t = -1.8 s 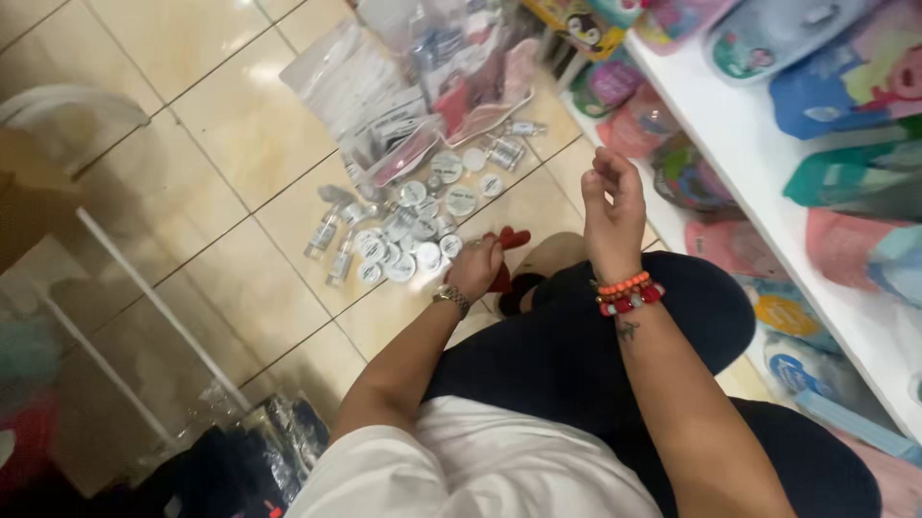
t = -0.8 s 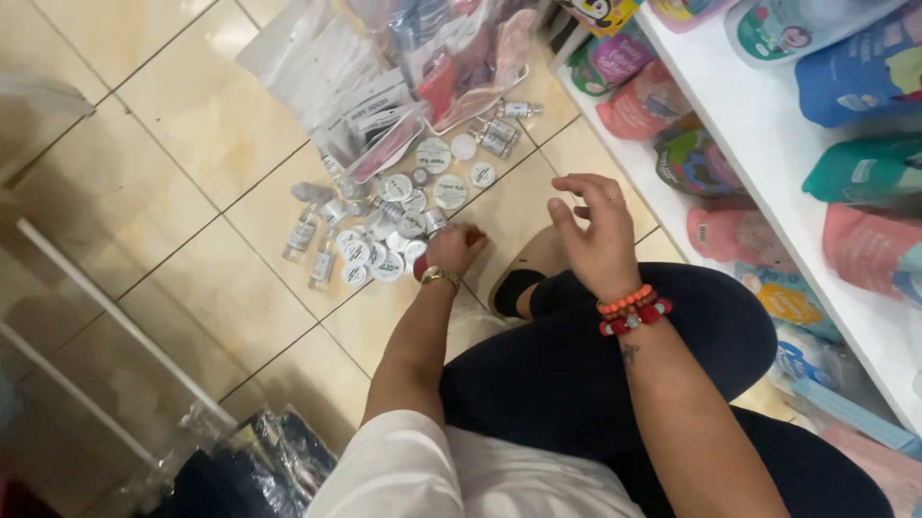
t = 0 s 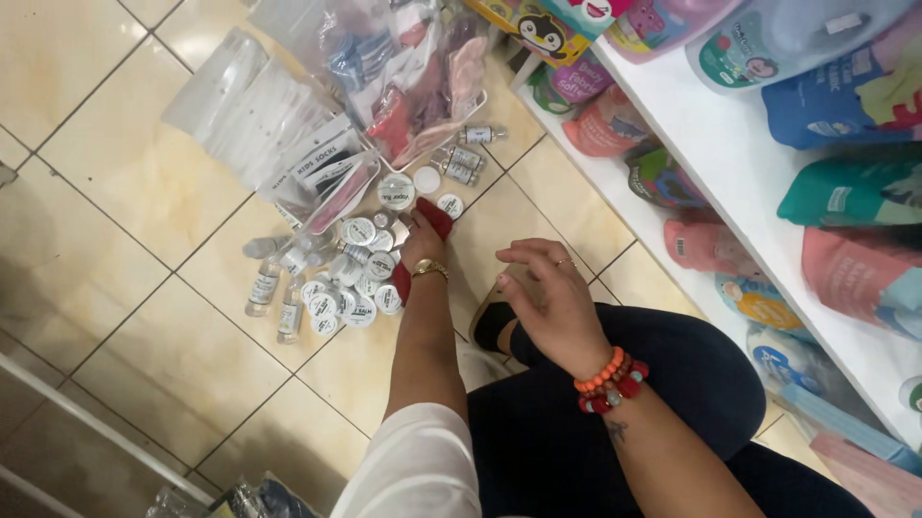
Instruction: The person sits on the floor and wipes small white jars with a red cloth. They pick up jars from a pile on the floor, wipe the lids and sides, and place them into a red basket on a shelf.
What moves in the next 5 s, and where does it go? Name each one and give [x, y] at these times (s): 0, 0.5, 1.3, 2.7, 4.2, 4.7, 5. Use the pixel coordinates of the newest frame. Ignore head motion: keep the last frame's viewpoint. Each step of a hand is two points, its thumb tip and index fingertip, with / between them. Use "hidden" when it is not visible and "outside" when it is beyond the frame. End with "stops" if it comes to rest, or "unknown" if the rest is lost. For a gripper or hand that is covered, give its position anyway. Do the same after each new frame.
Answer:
red cloth: [426, 227] [438, 238] outside outside outside outside outside
left hand: [433, 240]/[413, 211] [459, 259]/[420, 225] outside outside outside outside outside
right hand: [503, 277]/[500, 252] [514, 280]/[512, 255] outside outside outside outside outside

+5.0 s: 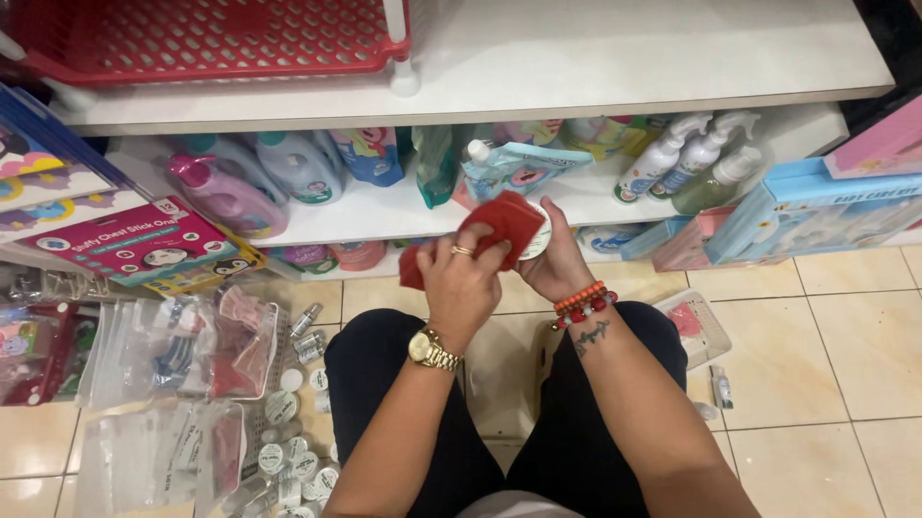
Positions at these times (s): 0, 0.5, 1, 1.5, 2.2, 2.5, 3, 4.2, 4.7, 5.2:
red cloth: [493, 230] [475, 212] [493, 224] [489, 243] [478, 231] [491, 221] [502, 230] [493, 217] [511, 221] [506, 229]
small white jar with labeled lid: [532, 232] [512, 229] [521, 242] [512, 233] [503, 227] [520, 228] hidden [520, 217] [525, 226] [529, 234]
left hand: [488, 263]/[508, 247] [464, 236]/[475, 204] [496, 252]/[513, 214] [474, 246]/[491, 207] [505, 244]/[480, 216] [498, 250]/[497, 216] [491, 259]/[515, 247] [476, 244]/[501, 215] [555, 247]/[548, 213] [528, 209]/[515, 197]
right hand: [545, 193]/[504, 210] [494, 243]/[509, 209] [499, 243]/[507, 219] [495, 250]/[506, 210] [529, 215]/[519, 206] [545, 205]/[510, 200] [546, 202]/[512, 200] [537, 185]/[504, 181] [542, 188]/[506, 190] [534, 195]/[503, 197]

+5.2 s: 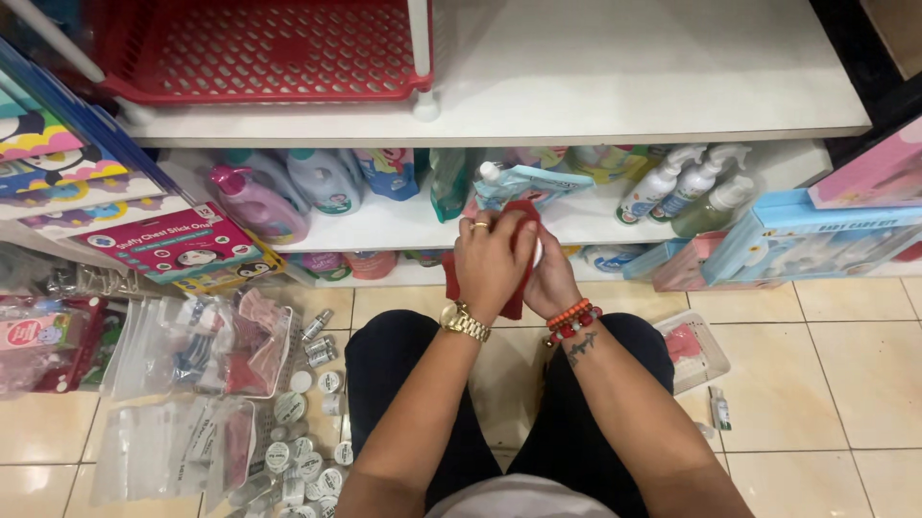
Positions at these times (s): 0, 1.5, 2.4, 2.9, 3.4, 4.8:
red cloth: [511, 245] [504, 252] [504, 239] [497, 248] [498, 272] [486, 224]
left hand: [531, 227]/[520, 216] [503, 257]/[512, 236] [541, 241]/[531, 225] [510, 248]/[499, 219] [513, 251]/[489, 225] [512, 246]/[516, 217]
right hand: [538, 215]/[510, 215] [544, 217]/[517, 215] [537, 224]/[510, 222] [536, 221]/[507, 219] [551, 208]/[524, 214] [544, 199]/[507, 195]

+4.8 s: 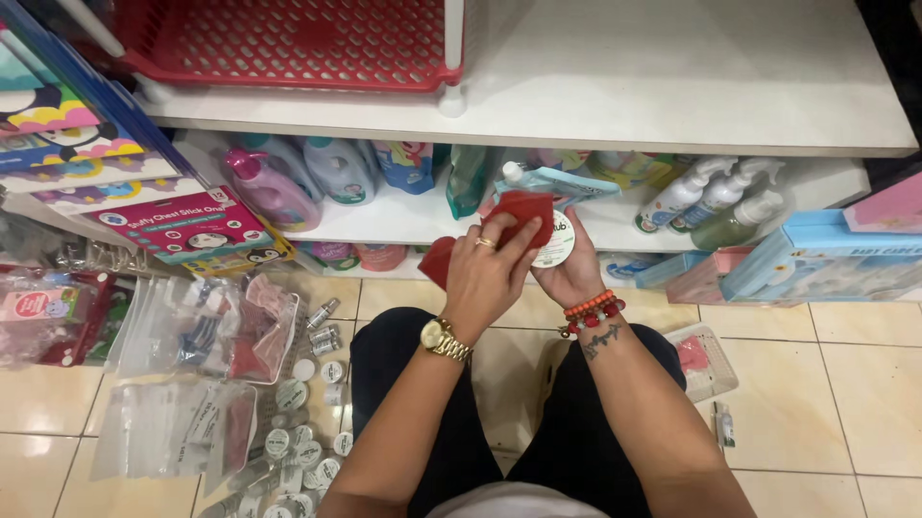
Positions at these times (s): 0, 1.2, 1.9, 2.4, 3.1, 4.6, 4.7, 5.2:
red cloth: [507, 227] [540, 230] [517, 239] [542, 239] [544, 245] [533, 258] [530, 252] [532, 266]
left hand: [533, 252]/[539, 221] [579, 253]/[573, 210] [531, 225]/[525, 203] [572, 228]/[572, 179] [550, 204]/[539, 183] [546, 204]/[520, 201] [529, 198]/[512, 198] [553, 230]/[525, 206]
right hand: [568, 204]/[529, 197] [564, 211]/[532, 208] [561, 207]/[522, 211] [566, 200]/[529, 203] [561, 194]/[530, 192] [549, 230]/[524, 233] [546, 228]/[521, 233] [552, 230]/[525, 225]

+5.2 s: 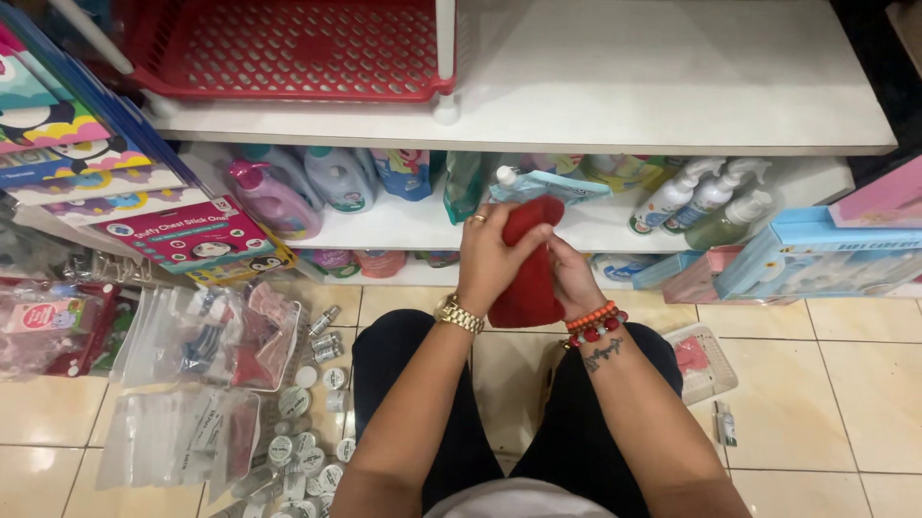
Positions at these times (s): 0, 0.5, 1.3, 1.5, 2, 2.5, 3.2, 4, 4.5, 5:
red cloth: [529, 266] [519, 259] [502, 262] [492, 266] [492, 272] [494, 271] [497, 276] stops
small white jar with labeled lid: hidden [535, 249] [513, 246] [502, 247] [505, 254] [509, 258] [514, 263] stops
light blue and pink spouted refill pouch: [546, 190] [546, 190] [546, 190] [544, 191] [545, 190] [582, 190] [584, 189] [587, 185] [589, 186] [580, 185]
left hand: [548, 231]/[520, 209] [539, 243]/[522, 209] [501, 225]/[500, 216] [488, 223]/[487, 223] [493, 232]/[492, 227] [499, 234]/[495, 229] [507, 240]/[502, 235] stops
right hand: [548, 231]/[521, 228] [548, 212]/[516, 217] [559, 219]/[587, 211] [564, 203]/[617, 186] [578, 180]/[576, 180] [634, 159]/[633, 159] [608, 162]/[603, 200] [608, 182]/[599, 204] [621, 172]/[605, 182] [589, 178]/[609, 173]

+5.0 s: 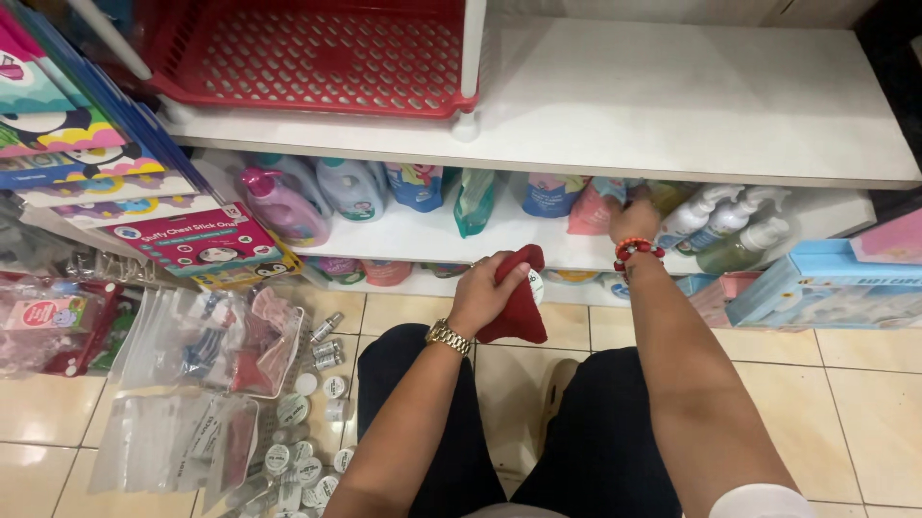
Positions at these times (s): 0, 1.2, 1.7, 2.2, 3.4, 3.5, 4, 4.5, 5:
red cloth: [516, 298] [519, 285] [526, 277] [526, 254] [500, 268] [503, 264] [519, 288] [541, 268] [543, 281]
small white jar with labeled lid: [532, 286] [532, 266] [539, 276] [555, 272] [553, 276] [547, 278] [559, 266] [557, 273] [555, 279]
left hand: [527, 264]/[520, 257] [519, 244]/[518, 240] [522, 239]/[516, 232] [533, 279]/[548, 242] [502, 292]/[533, 276] [506, 282]/[538, 263] [518, 319]/[552, 302] [560, 300]/[559, 251] [571, 250]/[542, 233]
right hand: [607, 197]/[627, 192] [598, 201]/[584, 195] [541, 229]/[527, 234] [567, 228]/[530, 226] [559, 234]/[527, 234] [551, 234]/[522, 235] [563, 233]/[531, 228] [555, 238]/[519, 241] [555, 236]/[524, 240]

